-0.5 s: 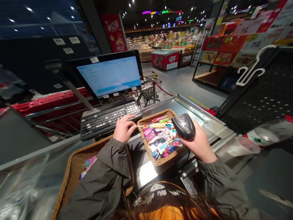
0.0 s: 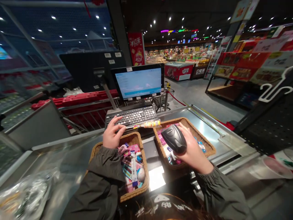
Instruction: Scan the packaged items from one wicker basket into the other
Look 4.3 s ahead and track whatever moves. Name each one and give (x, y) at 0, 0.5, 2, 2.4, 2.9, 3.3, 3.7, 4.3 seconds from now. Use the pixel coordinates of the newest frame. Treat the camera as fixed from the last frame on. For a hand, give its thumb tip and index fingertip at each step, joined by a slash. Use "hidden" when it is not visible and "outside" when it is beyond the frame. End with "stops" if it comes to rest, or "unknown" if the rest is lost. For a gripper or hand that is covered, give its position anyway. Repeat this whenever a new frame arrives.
black barcode scanner: (174, 139) (154, 145) (136, 156) (132, 158) (144, 152) (183, 143) (217, 137) (223, 134)
yellow candy skewer on a stick: (147, 125) (135, 128) (118, 147) (120, 153) (124, 155) stops
left hand: (124, 127)/(126, 130) (103, 134)/(106, 136) (92, 156)/(93, 158) (101, 166)/(101, 169) (119, 156)/(120, 152) (167, 146)/(167, 143) (201, 144)/(194, 134) (192, 135)/(190, 132)
right hand: (175, 149)/(171, 131) (157, 155)/(150, 140) (137, 167)/(132, 155) (134, 169)/(128, 155) (146, 163)/(141, 149) (180, 153)/(181, 136) (210, 142)/(216, 129) (216, 140)/(220, 128)

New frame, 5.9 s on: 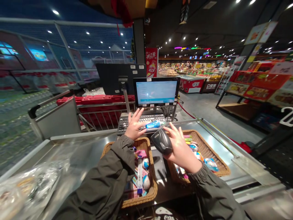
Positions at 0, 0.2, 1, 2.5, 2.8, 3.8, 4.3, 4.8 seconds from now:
black barcode scanner: (162, 141) (161, 142) (159, 143) (155, 145) (175, 145) (223, 143) (221, 140) (212, 138)
blue candy tube: (153, 125) (152, 125) (143, 129) (136, 150) (137, 149) (142, 147) stops
white candy stick pack with purple end: hidden hidden hidden hidden hidden hidden (185, 146) (185, 129)
left hand: (146, 128)/(150, 123) (145, 128)/(149, 123) (136, 133)/(140, 127) (133, 151)/(135, 145) (150, 148)/(151, 141) (187, 154)/(188, 156) (183, 141)/(184, 144) (177, 130)/(178, 133)
right hand: (166, 151)/(161, 139) (164, 151)/(159, 139) (162, 153)/(156, 139) (157, 156)/(153, 141) (174, 155)/(173, 138) (217, 150)/(221, 136) (216, 147)/(219, 135) (207, 146)/(210, 132)

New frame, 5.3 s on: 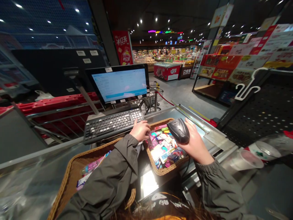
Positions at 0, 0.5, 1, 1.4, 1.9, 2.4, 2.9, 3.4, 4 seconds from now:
black barcode scanner: (179, 131) (191, 131) (191, 129) (191, 130) (190, 130) (176, 133) (153, 140) (138, 140) (127, 139)
white candy stick pack with purple end: (149, 133) hidden hidden hidden hidden (159, 118) (138, 117) (124, 119) (118, 121)
left hand: (148, 137)/(149, 136) (169, 139)/(169, 138) (162, 138)/(164, 138) (160, 136)/(161, 136) (164, 136)/(166, 136) (151, 120)/(151, 122) (128, 120)/(130, 123) (112, 122)/(115, 125) (103, 126)/(107, 127)
right hand: (176, 140)/(176, 126) (187, 139)/(188, 127) (188, 137)/(189, 124) (189, 138)/(189, 125) (188, 138)/(188, 126) (174, 142)/(174, 126) (155, 149)/(150, 135) (141, 151)/(135, 136) (132, 150)/(125, 137)

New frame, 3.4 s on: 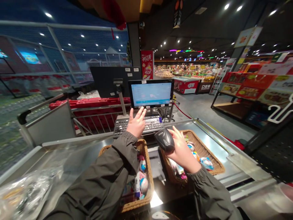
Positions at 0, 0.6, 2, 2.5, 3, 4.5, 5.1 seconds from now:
black barcode scanner: (165, 140) (155, 137) (137, 153) (150, 154) (202, 145) (198, 140) (177, 138)
white candy stick pack with purple end: (153, 121) (147, 122) (125, 178) (135, 171) hidden hidden hidden
long flat blue and brown candy box: hidden hidden hidden hidden hidden (176, 135) (163, 123)
left hand: (144, 122)/(145, 125) (137, 123)/(139, 125) (116, 191)/(118, 184) (131, 179)/(131, 171) (173, 167)/(172, 160) (168, 138)/(169, 135) (154, 127)/(155, 123)
right hand: (167, 150)/(162, 137) (159, 148)/(153, 135) (139, 164)/(135, 151) (152, 166)/(148, 151) (198, 155)/(200, 140) (195, 148)/(196, 135) (178, 147)/(175, 135)

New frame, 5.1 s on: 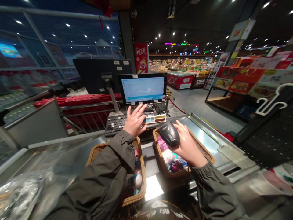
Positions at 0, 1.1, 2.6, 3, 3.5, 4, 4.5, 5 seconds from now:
black barcode scanner: (169, 134) (157, 136) (131, 151) (158, 143) (193, 143) (196, 137) (197, 137) (191, 139)
long flat blue and brown candy box: (155, 119) (144, 119) (112, 152) (110, 153) (107, 155) stops
flat pink and white candy case: (169, 155) hidden hidden hidden hidden (171, 155) (175, 144) (169, 128)
left hand: (146, 124)/(147, 120) (133, 126)/(134, 121) (97, 157)/(101, 153) (122, 147)/(125, 140) (170, 158)/(166, 147) (170, 162)/(169, 154) (171, 150)/(172, 138) (166, 135)/(165, 123)
right hand: (170, 144)/(167, 131) (158, 147)/(154, 133) (132, 162)/(129, 149) (157, 154)/(156, 140) (188, 151)/(191, 137) (194, 145)/(195, 133) (194, 144)/(195, 131) (189, 147)/(189, 133)

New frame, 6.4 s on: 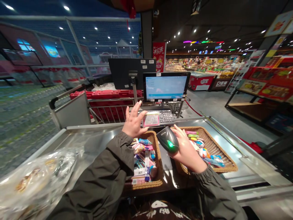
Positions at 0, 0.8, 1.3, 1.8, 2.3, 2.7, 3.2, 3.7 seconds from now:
black barcode scanner: (168, 140) (159, 142) (153, 143) (158, 144) (190, 141) (221, 143) (227, 141) (225, 140)
flat pink and white candy case: (152, 119) (139, 131) (139, 151) (144, 160) (144, 156) (144, 153) (144, 153) hidden
small blue and white candy pack: hidden hidden hidden hidden hidden hidden (205, 151) (200, 140)
left hand: (147, 127)/(147, 113) (137, 138)/(135, 125) (135, 158)/(137, 144) (142, 169)/(143, 153) (169, 162)/(170, 147) (194, 165)/(198, 157) (199, 158)/(201, 158) (193, 139)/(193, 140)
right hand: (171, 150)/(164, 138) (160, 151)/(156, 140) (155, 153)/(151, 142) (158, 155)/(155, 143) (188, 151)/(187, 138) (216, 151)/(218, 137) (222, 148)/(225, 134) (220, 146)/(222, 134)

